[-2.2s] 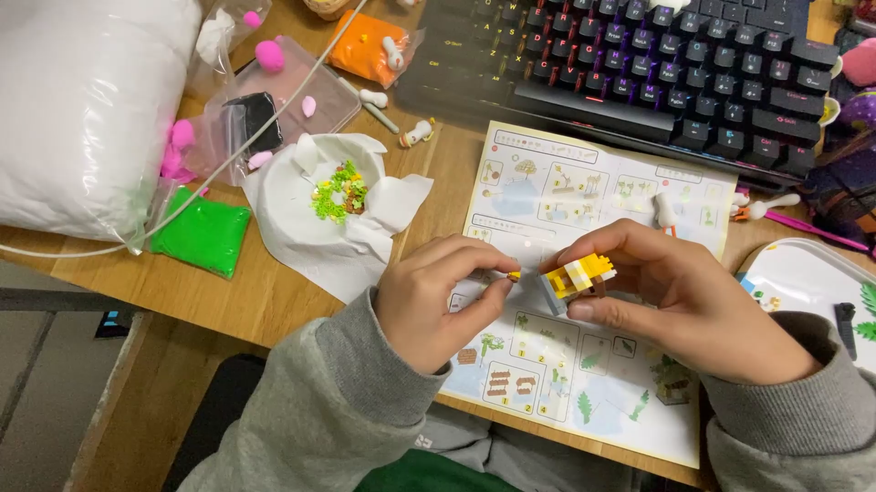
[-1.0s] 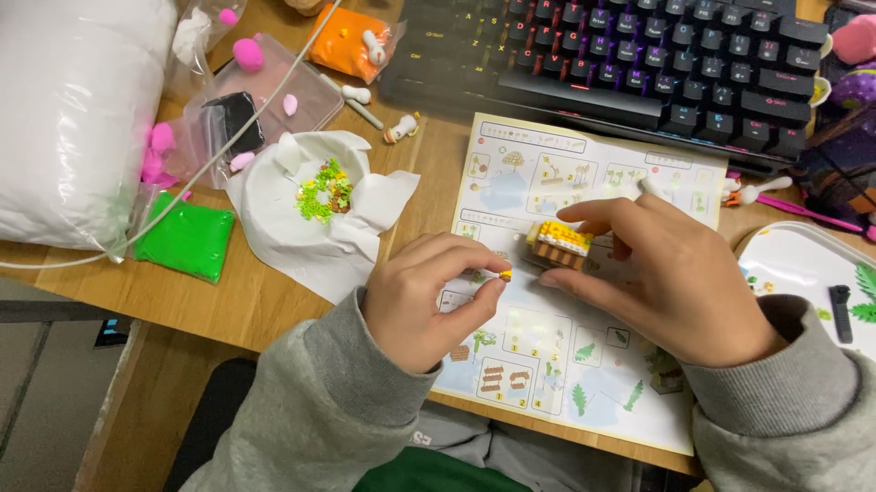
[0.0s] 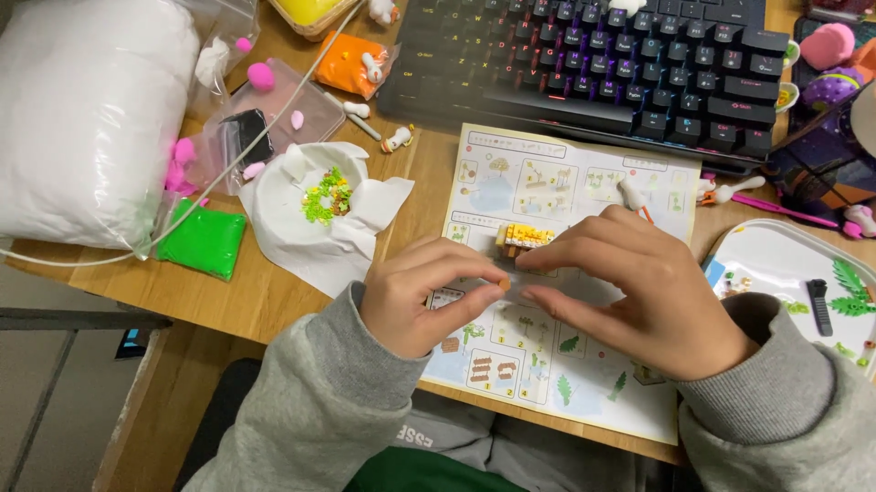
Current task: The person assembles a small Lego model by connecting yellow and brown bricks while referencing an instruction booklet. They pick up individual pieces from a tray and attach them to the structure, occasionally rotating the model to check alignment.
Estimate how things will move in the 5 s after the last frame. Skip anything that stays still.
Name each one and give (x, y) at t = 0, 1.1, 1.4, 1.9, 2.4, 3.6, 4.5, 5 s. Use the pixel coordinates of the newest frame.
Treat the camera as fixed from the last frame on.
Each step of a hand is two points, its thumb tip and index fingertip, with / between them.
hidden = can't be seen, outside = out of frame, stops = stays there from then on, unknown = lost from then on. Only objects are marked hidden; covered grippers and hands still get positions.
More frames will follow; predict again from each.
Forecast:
tiny yellow and brown brick piece: (505, 284) (583, 244) (570, 230) (542, 276) (580, 240) (518, 277) (515, 279) (508, 281)
left hand: (498, 288)/(503, 276) (502, 295)/(496, 285) (515, 295)/(508, 273) (512, 289)/(507, 234) (524, 270)/(511, 237) (516, 283)/(513, 269) (507, 280)/(507, 262) (504, 280)/(503, 273)
right hand: (530, 299)/(522, 266) (586, 252)/(580, 244) (579, 243)/(565, 233) (546, 287)/(528, 282) (583, 256)/(575, 236) (520, 280)/(528, 267) (527, 292)/(520, 270) (527, 294)/(524, 263)

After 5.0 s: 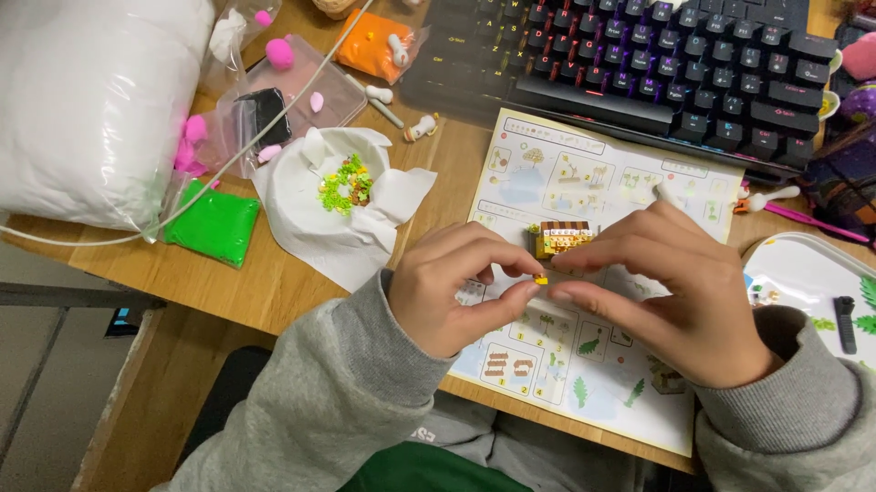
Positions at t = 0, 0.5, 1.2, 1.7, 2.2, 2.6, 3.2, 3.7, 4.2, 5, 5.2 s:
yellow and brown brick house model: (563, 239) (562, 241) (563, 241) (566, 255) (564, 264) (564, 266) (568, 268) (564, 267) (568, 273) (554, 278) (545, 274)
tiny yellow and brown brick piece: (541, 280) (514, 267) (507, 254) (526, 253) (535, 263) (532, 264) (533, 266) (533, 265) (542, 269) (551, 262) (553, 261)
left hand: (535, 279)/(537, 272) (510, 271)/(510, 265) (501, 258)/(501, 253) (519, 260)/(519, 245) (526, 269)/(523, 257) (524, 273)/(525, 257) (525, 272)/(523, 252) (523, 272)/(523, 248) (528, 284)/(526, 250) (557, 331)/(549, 223) (557, 320)/(548, 235)
right hand: (559, 294)/(558, 263) (558, 273)/(555, 221) (579, 262)/(561, 212) (576, 275)/(553, 224) (566, 291)/(553, 232) (566, 290)/(550, 237) (563, 295)/(549, 238) (556, 295)/(550, 241) (571, 297)/(547, 242) (580, 282)/(555, 230) (575, 275)/(574, 229)

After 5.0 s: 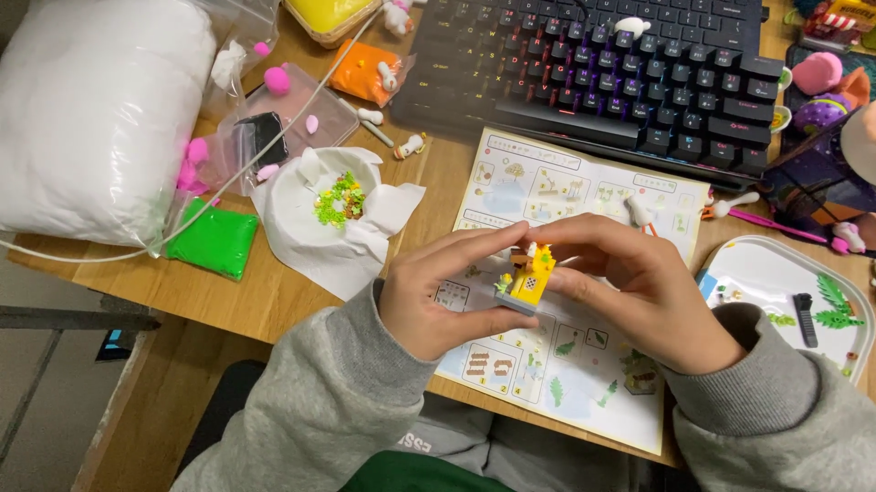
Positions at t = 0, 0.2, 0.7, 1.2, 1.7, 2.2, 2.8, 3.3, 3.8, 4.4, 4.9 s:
yellow and brown brick house model: (527, 277) (518, 274) (508, 270) (510, 271) (523, 265) (533, 228) (534, 228) (531, 268) (534, 270) (539, 281) (541, 283)
tiny yellow and brown brick piece: (525, 264) (528, 263) (533, 259) (536, 263) (553, 255) (563, 227) (562, 230) (556, 278) (559, 278) (564, 290) (570, 288)
tiny white brick: hidden hidden hidden hidden hidden hidden hidden hidden hidden (612, 266) (593, 260)
left hand: (532, 327)/(519, 227) (531, 317)/(518, 238) (512, 287)/(522, 243) (506, 283)/(528, 249) (524, 300)/(518, 231) (499, 290)/(490, 214) (530, 252)/(529, 195) (517, 285)/(524, 241) (518, 287)/(523, 247) (511, 293)/(527, 258) (518, 298)/(531, 259)
right hand: (551, 280)/(527, 234) (547, 275)/(544, 232) (544, 266)/(533, 262) (542, 265)/(534, 266) (556, 262)/(549, 257) (606, 224)/(592, 200) (607, 236)/(595, 220) (585, 251)/(588, 231) (573, 252)/(579, 240) (670, 257)/(663, 245) (609, 264)/(606, 255)

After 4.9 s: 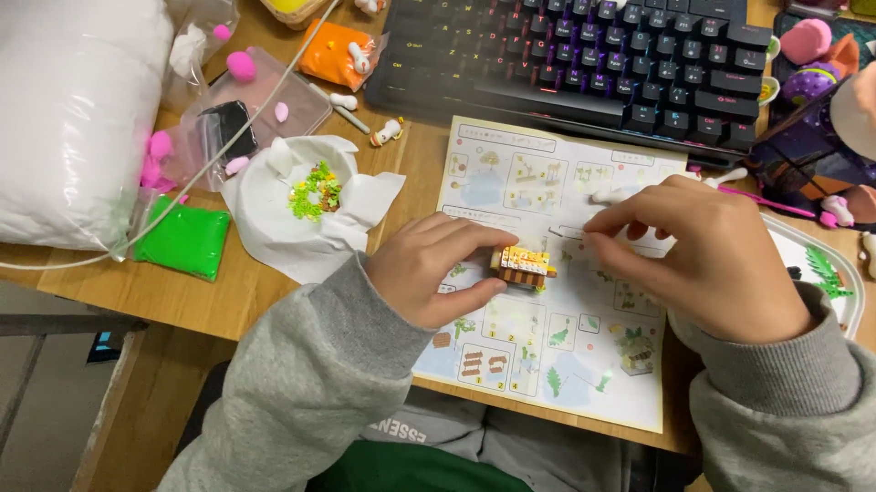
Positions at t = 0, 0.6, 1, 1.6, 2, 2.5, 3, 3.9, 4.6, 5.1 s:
tiny yellow and brown brick piece: (552, 271) (548, 272) (548, 268) (551, 260) (553, 253) (556, 242) (556, 242) hidden (503, 264) (508, 249)
tiny white brick: (576, 240) (547, 233) (540, 239) (521, 258) (512, 266) (486, 270) (496, 293) (495, 284) (493, 262) (497, 266)
left hand: (500, 283)/(512, 242) (507, 283)/(506, 234) (506, 281)/(513, 243) (512, 255)/(505, 246) (503, 257)/(498, 260) (478, 271)/(478, 270) (489, 294)/(490, 291) (487, 286)/(487, 281) (485, 264)/(486, 258) (489, 266)/(490, 260)
right hand: (593, 244)/(590, 234) (557, 238)/(553, 213) (550, 246)/(550, 222) (534, 266)/(536, 238) (531, 281)/(527, 245) (637, 289)/(631, 256) (687, 264)/(674, 248) (562, 295)/(503, 241) (536, 292)/(535, 232) (543, 284)/(541, 241)

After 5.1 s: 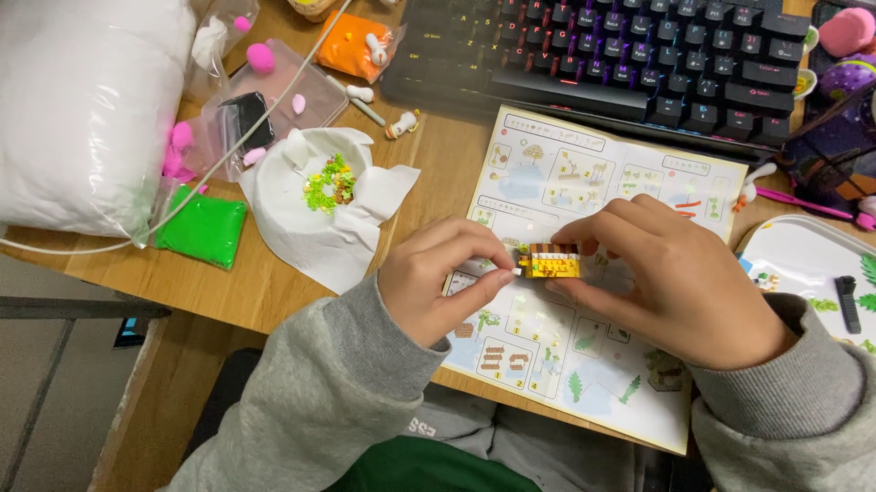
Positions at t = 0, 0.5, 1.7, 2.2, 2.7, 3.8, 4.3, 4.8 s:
yellow and brown brick house model: (550, 261) (562, 242) (566, 231) (566, 235) (558, 245) stops
tiny white brick: (516, 272) (518, 281) (551, 220) (549, 213) (554, 232) stops
left hand: (508, 272)/(509, 265) (511, 280)/(509, 275) (543, 225)/(543, 221) (539, 215)/(540, 214) (543, 234)/(551, 224) (544, 232)/(551, 217) (537, 232)/(540, 220) (544, 229)/(543, 227)
right hand: (564, 291)/(562, 246) (568, 268)/(572, 227) (570, 266)/(568, 205) (566, 248)/(556, 211) (570, 233)/(566, 216) (564, 226)/(564, 215) (559, 225)/(565, 221) (556, 233)/(559, 224)

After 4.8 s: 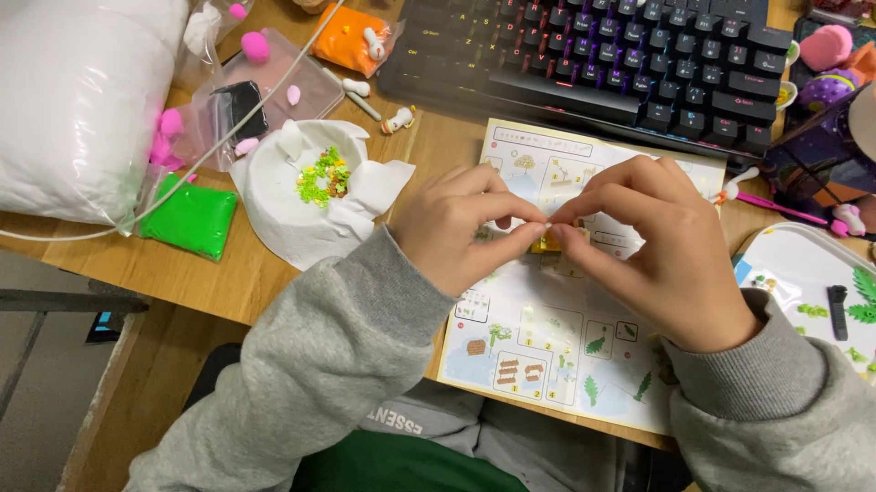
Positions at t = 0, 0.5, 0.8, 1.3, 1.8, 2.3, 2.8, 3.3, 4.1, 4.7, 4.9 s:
yellow and brown brick house model: (546, 242) (546, 242) (546, 242) (546, 242) (546, 242) (546, 242) (563, 230) (551, 232) (559, 238) stops
tiny white brick: hidden hidden hidden hidden hidden hidden (591, 228) (558, 219) stops
left hand: (542, 224)/(541, 222) (542, 224)/(542, 224) (541, 222)/(540, 224) (542, 227)/(539, 228) (539, 219)/(536, 216) (543, 223)/(542, 220) (547, 247)/(542, 221) (544, 246)/(547, 221) stops
right hand: (554, 229)/(557, 219) (558, 230)/(553, 221) (560, 212)/(553, 223) (554, 223)/(560, 228) (651, 199)/(635, 193) (605, 209)/(614, 204) (595, 234)/(597, 222) (566, 224)/(565, 215) (567, 219)/(567, 228) (569, 223)/(567, 218) (575, 217)/(567, 221)

